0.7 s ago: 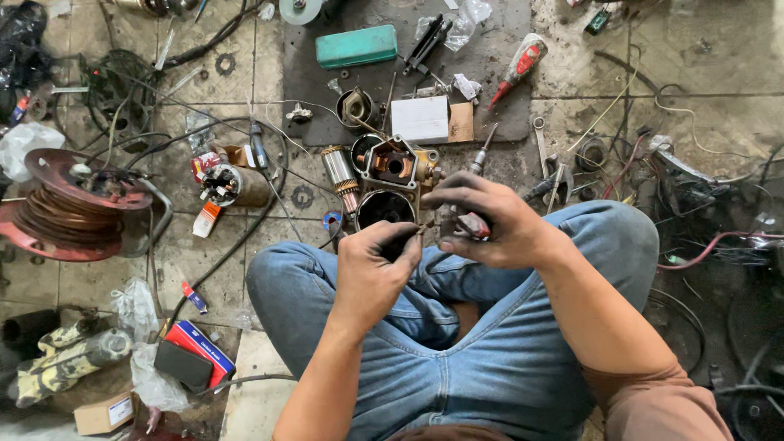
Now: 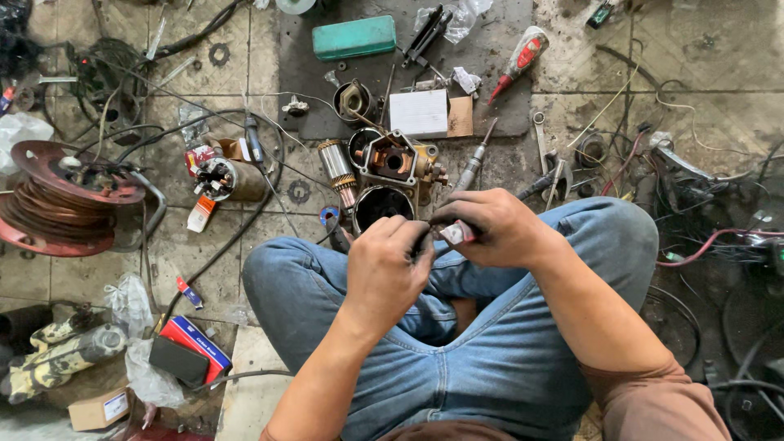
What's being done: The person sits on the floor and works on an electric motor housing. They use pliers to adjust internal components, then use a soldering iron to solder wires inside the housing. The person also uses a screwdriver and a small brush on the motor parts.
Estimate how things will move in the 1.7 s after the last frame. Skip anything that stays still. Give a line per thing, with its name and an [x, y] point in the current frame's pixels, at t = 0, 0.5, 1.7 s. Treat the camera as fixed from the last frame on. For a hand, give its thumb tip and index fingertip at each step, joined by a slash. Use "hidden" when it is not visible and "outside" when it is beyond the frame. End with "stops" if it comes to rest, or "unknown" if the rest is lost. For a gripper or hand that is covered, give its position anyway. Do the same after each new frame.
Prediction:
small red and white glue tube: [457, 232] [491, 185] [510, 158]
left hand: [432, 242]/[427, 232] [434, 241]/[430, 226] [390, 232]/[387, 218]
right hand: [454, 243]/[436, 220] [461, 198]/[458, 193] [479, 173]/[481, 164]

